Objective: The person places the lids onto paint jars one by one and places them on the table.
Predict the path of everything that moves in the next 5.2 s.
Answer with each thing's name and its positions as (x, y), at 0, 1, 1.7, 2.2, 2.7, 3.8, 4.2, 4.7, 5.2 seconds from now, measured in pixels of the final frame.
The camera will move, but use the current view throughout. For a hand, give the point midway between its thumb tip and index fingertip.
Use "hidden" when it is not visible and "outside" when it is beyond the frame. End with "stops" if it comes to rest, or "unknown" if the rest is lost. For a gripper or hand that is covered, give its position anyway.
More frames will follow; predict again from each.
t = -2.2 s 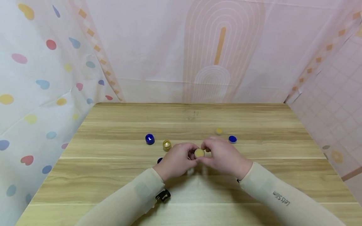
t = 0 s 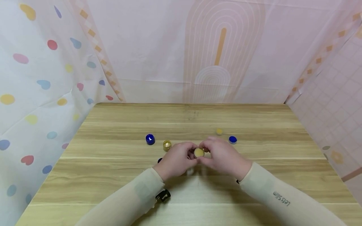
yellow paint jar: (198, 156) (198, 154) (198, 154) (198, 155) (198, 155) (198, 155) (198, 152) (203, 148) (233, 143)
yellow jar lid: (199, 153) (199, 151) (199, 151) (198, 152) (199, 151) (199, 151) (199, 147) (204, 144) (233, 140)
left hand: (192, 156) (191, 155) (191, 156) (191, 155) (191, 155) (191, 154) (190, 151) (183, 146) (166, 138)
right hand: (190, 156) (189, 154) (190, 155) (190, 156) (190, 154) (189, 155) (190, 150) (195, 146) (223, 142)

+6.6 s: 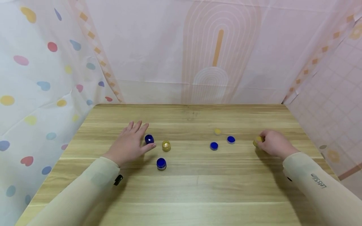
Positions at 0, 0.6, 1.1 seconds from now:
left hand: (144, 134) (146, 134) (152, 143)
right hand: (249, 140) (248, 137) (233, 135)

